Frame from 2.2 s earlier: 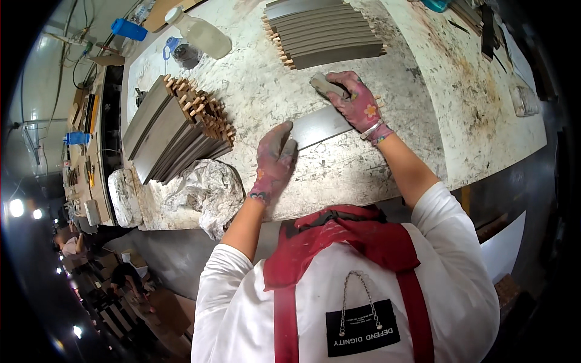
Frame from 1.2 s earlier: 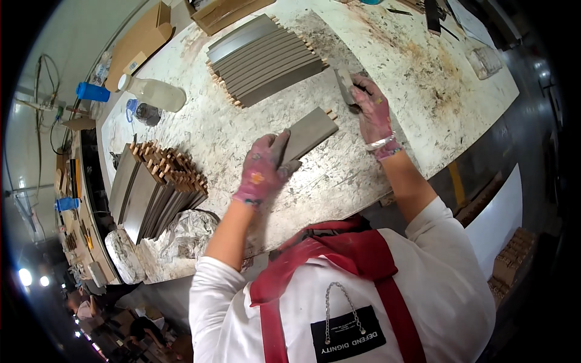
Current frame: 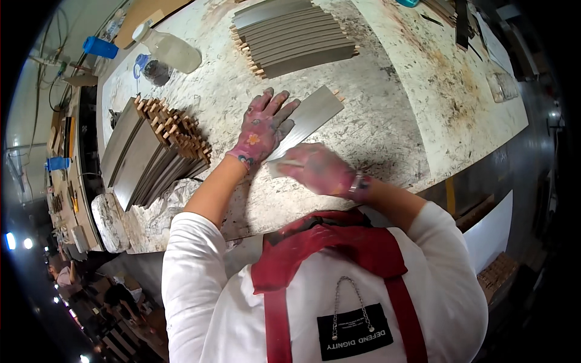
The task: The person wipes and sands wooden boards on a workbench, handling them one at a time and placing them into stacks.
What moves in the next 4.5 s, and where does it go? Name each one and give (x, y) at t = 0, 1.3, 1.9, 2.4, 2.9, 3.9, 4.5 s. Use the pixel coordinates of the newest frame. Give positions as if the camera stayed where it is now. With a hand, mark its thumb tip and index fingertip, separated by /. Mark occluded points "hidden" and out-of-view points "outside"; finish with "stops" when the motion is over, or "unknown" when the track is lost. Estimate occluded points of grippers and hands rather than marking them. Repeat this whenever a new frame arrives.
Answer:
gray sanding block: (283, 168) (308, 80) (380, 84) (377, 81) (391, 84) (378, 49) (380, 83)
gray wooden board with dowels: (304, 121) (294, 134) (301, 130) (319, 156) (161, 161) (132, 167) (132, 167)
gray wooden board with dowels: hidden hidden hidden hidden hidden (311, 67) (324, 101)
left hand: (288, 122)/(295, 103) (284, 174)/(260, 143) (291, 158)/(265, 127) (317, 166)/(329, 137) (175, 190)/(151, 161) (308, 115)/(305, 80) (317, 125)/(308, 84)
right hand: (294, 177)/(285, 164) (307, 90)/(306, 72) (377, 87)/(380, 73) (383, 90)/(380, 70) (396, 91)/(394, 72) (382, 53)/(378, 48) (386, 88)/(381, 80)

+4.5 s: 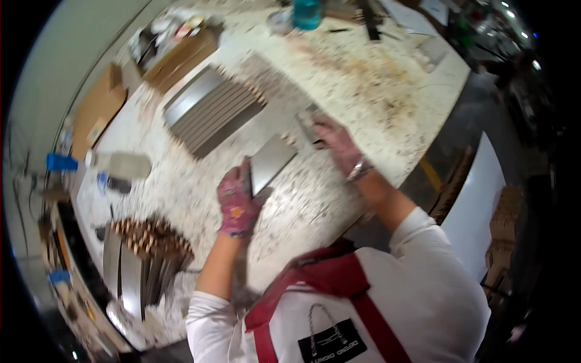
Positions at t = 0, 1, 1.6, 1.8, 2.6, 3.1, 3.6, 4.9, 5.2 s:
gray sanding block: (309, 125) (239, 209) (279, 114) (323, 111) (299, 144) (241, 215) (266, 167) (326, 132) (267, 185)
gray wooden board with dowels: (265, 165) (262, 182) (266, 176) (268, 172) (269, 171) (266, 175) (261, 184) (274, 184) (272, 210)
left hand: (269, 189)/(245, 157) (305, 182)/(291, 157) (274, 200)/(251, 168) (267, 194)/(252, 174) (273, 192)/(255, 165) (304, 187)/(290, 164) (243, 176)/(238, 164) (258, 198)/(252, 185) (261, 204)/(258, 196)
right hand: (314, 129)/(309, 120) (254, 209)/(241, 199) (287, 120)/(280, 106) (325, 115)/(320, 103) (301, 149)/(302, 137) (253, 209)/(241, 204) (275, 172)/(260, 169) (328, 142)/(327, 126) (277, 183)/(263, 175)

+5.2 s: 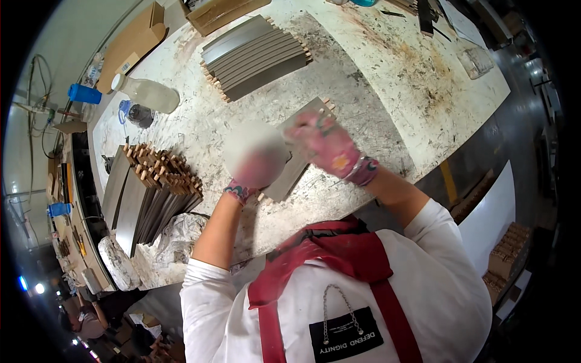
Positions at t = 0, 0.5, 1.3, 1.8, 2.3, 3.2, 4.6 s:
gray sanding block: (296, 138) (306, 118) (353, 133) (364, 121) (363, 126) (337, 118) hidden
gray wooden board with dowels: (292, 168) (295, 164) (314, 177) (142, 203) (127, 216) (122, 208) (122, 208)
gray wooden board with dowels: (287, 129) (287, 129) (287, 129) (287, 129) (287, 129) hidden (308, 154)
left hand: (283, 159)/(281, 151) (282, 165)/(281, 154) (312, 200)/(300, 167) (163, 222)/(136, 192) (159, 209)/(135, 183) unknown
right hand: (307, 138)/(295, 126) (318, 121)/(311, 115) (356, 140)/(355, 123) (370, 124)/(367, 111) (366, 125)/(364, 112) (338, 124)/(342, 114) (342, 128)/(333, 119)

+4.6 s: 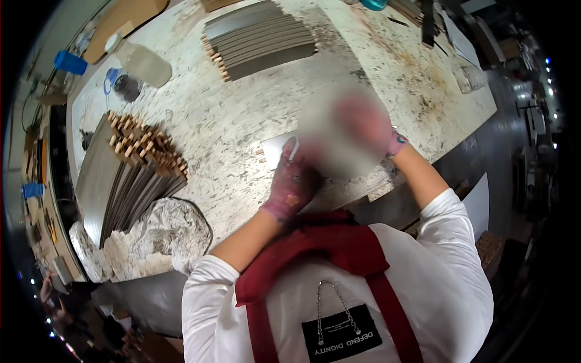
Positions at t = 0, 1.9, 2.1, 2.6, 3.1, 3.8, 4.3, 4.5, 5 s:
gray sanding block: hidden (325, 117) (347, 106) (241, 116) (347, 87) (348, 92) (362, 106) (343, 89) (353, 99)
gray wooden board with dowels: (304, 143) (284, 129) (284, 124) (282, 129) (302, 148) (79, 144) (92, 166) stops
bunch of gray wooden boards: hidden hidden hidden hidden hidden (271, 53) (271, 53) (267, 53) (274, 81)
left hand: (318, 172)/(322, 150) (270, 125)/(277, 107) (303, 148)/(300, 118) (320, 155)/(313, 133) (296, 163)/(309, 134) (88, 176)/(72, 149) (89, 120)/(90, 100) (238, 83)/(229, 39) (276, 98)/(270, 62)
right hand: (342, 122)/(334, 111) (327, 134)/(318, 122) (353, 114)/(347, 98) (251, 121)/(237, 116) (351, 94)/(347, 78) (355, 101)/(354, 82) (366, 106)/(366, 91) (350, 94)/(348, 80) (361, 101)/(356, 93)

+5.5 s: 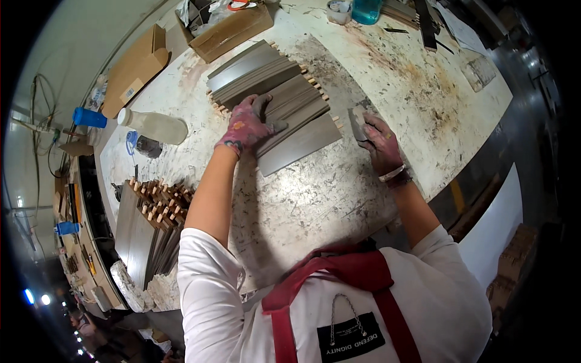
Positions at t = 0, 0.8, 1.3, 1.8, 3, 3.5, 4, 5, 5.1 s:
gray sanding block: (360, 124) (367, 103) (372, 131) (356, 159) (278, 178) (299, 171) stops
bunch of gray wooden boards: (290, 120) (316, 144) (331, 172) (318, 185) (313, 187) (301, 197) (303, 195) (308, 192) (310, 190)
left hand: (283, 127)/(267, 95) (315, 178)/(313, 138) (322, 209)/(315, 164) (317, 222)/(295, 187) (353, 224)/(340, 192) (274, 259)/(255, 239) (263, 233)/(254, 214) (282, 236)/(259, 215) (280, 236)/(261, 214)
right hand: (367, 126)/(362, 117) (379, 106)/(370, 99) (382, 131)/(368, 129) (362, 163)/(355, 146) (281, 186)/(270, 178) (306, 176)/(297, 159) stops

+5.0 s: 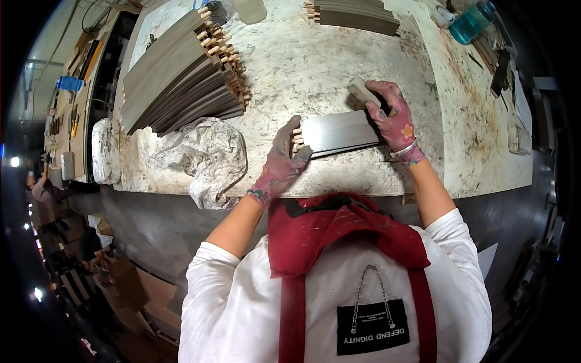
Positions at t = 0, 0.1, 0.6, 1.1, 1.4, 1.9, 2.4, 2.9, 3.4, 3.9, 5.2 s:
gray sanding block: (364, 93) (364, 94) (367, 93) (364, 94) (364, 95) (363, 92) (364, 94) (362, 94) (362, 93) (361, 94) (424, 82)
bunch of gray wooden boards: (340, 133) (341, 133) (343, 134) (341, 136) (341, 135) (340, 134) (341, 136) (340, 135) (340, 134) (338, 134) (366, 127)
left hand: (311, 149)/(297, 120) (308, 149)/(298, 121) (307, 144)/(300, 125) (304, 146)/(301, 126) (309, 146)/(300, 127) (308, 147)/(302, 126) (296, 164)/(301, 169) (302, 166)/(309, 167) (300, 163)/(307, 165) (301, 160)/(304, 165) (346, 139)/(343, 104)
right hand: (368, 104)/(369, 86) (369, 104)/(369, 86) (371, 103)/(372, 86) (370, 104)/(370, 85) (369, 103)/(370, 85) (369, 103)/(369, 84) (369, 103)/(369, 86) (368, 103)/(368, 84) (368, 103)/(367, 85) (367, 104)/(367, 85) (425, 91)/(428, 79)

